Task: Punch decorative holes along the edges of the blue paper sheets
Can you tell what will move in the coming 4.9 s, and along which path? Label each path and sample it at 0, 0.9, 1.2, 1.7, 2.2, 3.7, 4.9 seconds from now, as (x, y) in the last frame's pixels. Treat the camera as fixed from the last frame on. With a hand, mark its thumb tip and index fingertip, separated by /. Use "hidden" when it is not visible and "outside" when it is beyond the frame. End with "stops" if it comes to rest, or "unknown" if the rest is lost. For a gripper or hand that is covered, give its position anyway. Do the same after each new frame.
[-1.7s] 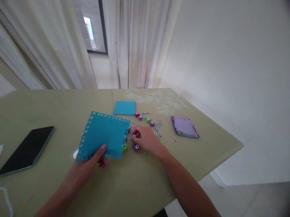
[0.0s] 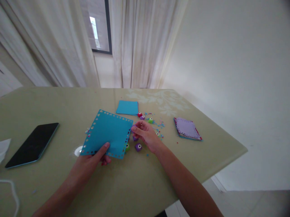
purple craft punch: (134, 128) (134, 129) (135, 129) (135, 129) (134, 130) (134, 129) (147, 128)
right hand: (132, 127)/(136, 127) (131, 129)/(133, 131) (135, 125)/(134, 129) (133, 126)/(134, 134) (133, 126)/(133, 127) (130, 128)/(134, 133) (144, 128)/(144, 127)

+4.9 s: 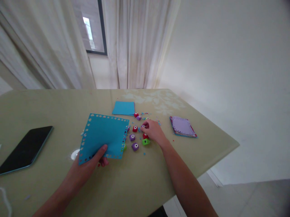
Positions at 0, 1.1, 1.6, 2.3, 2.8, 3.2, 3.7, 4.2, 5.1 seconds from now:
blue paper sheet with punched edges: (104, 137) (105, 138) (106, 139) (108, 140) (109, 140) (106, 138) (112, 138) (121, 141) (120, 137)
green craft punch: (147, 119) (131, 126) (132, 127) (131, 128) (133, 127) (139, 121) hidden hidden hidden
left hand: (110, 145)/(104, 161) (110, 145)/(105, 161) (111, 146)/(104, 164) (111, 147)/(104, 166) (113, 147)/(105, 167) (111, 146)/(105, 163) (113, 147)/(103, 157) (104, 139)/(100, 151) (106, 140)/(100, 142)
right hand: (141, 128)/(142, 127) (130, 124)/(132, 123) (130, 123)/(132, 126) (131, 124)/(131, 128) (129, 127)/(132, 128) (136, 123)/(137, 119) (141, 119)/(140, 119) (129, 130)/(132, 130) (131, 125)/(135, 121)

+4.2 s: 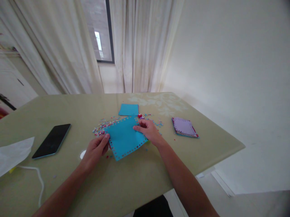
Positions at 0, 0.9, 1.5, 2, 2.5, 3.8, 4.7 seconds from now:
blue paper sheet with punched edges: (126, 137) (125, 134) (125, 131) (118, 132) (119, 131) (123, 153) (118, 151)
left hand: (112, 135)/(109, 146) (113, 136)/(108, 138) (112, 138)/(110, 131) (106, 136)/(105, 134) (109, 135)/(106, 136) (116, 141)/(114, 144) (112, 136)/(110, 140)
right hand: (133, 128)/(136, 129) (134, 124)/(138, 121) (131, 127)/(135, 124) (130, 129)/(132, 128) (130, 132)/(133, 125) (120, 141)/(126, 143) (121, 137)/(126, 146)

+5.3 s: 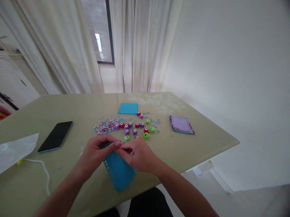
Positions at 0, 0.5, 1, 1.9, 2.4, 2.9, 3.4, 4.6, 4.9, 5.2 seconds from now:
blue paper sheet with punched edges: (118, 167) (118, 167) (121, 147) (103, 137) (95, 133) (97, 133) hidden (123, 143) (123, 141) (124, 139)
green craft punch: (146, 136) (146, 136) (146, 136) (146, 136) (145, 135) (149, 136) hidden (152, 130) stops
left hand: (122, 143)/(120, 143) (116, 148)/(112, 152) (117, 127)/(113, 123) unknown
right hand: (117, 151)/(123, 159) (122, 163)/(124, 173) (131, 148)/(130, 155) (120, 143)/(118, 133) (119, 133)/(114, 126) (128, 132)/(129, 124) (140, 125)/(138, 120) (124, 130)/(128, 136) (123, 133)/(127, 138) (124, 131)/(127, 135)

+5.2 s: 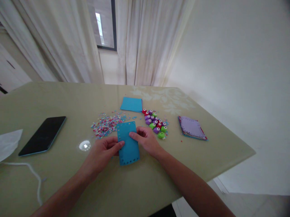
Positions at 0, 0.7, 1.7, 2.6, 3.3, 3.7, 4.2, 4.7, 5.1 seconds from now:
blue paper sheet with punched edges: (128, 143) (123, 135) (119, 132) (127, 141) (133, 151) (130, 148) (124, 146) (121, 158) (121, 152)
purple craft punch: (148, 122) (148, 122) (148, 122) (148, 122) (148, 122) (148, 122) (148, 122) (147, 124) (138, 127)
left hand: (128, 143)/(126, 145) (121, 136)/(121, 138) (118, 133)/(117, 137) (127, 140)/(123, 147) (131, 147)/(124, 156) (129, 143)/(124, 150) (125, 139)/(124, 137) (126, 141)/(125, 137) (123, 137)/(118, 128)
right hand: (128, 134)/(131, 138) (125, 143)/(134, 142) (130, 134)/(133, 142) (132, 133)/(143, 142) (136, 128)/(143, 138) (132, 132)/(143, 141) (144, 123)/(142, 121) (145, 127)/(144, 125) (138, 125)/(138, 127)

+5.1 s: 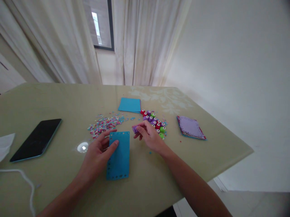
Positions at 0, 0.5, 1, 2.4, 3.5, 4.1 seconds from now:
blue paper sheet with punched edges: (119, 155) (116, 152) (117, 153) (120, 162) (122, 164) (122, 165)
purple craft punch: (135, 129) (131, 136) (131, 138) (129, 139) stops
left hand: (121, 139)/(116, 130) (119, 138)/(112, 132) (120, 140)/(114, 137) (124, 144)/(120, 138) (126, 144)/(123, 145) (126, 144)/(122, 145)
right hand: (136, 126)/(136, 128) (127, 142)/(131, 130) (125, 147)/(129, 135) (125, 149)/(126, 139) (122, 148)/(124, 141) (121, 149)/(126, 142)

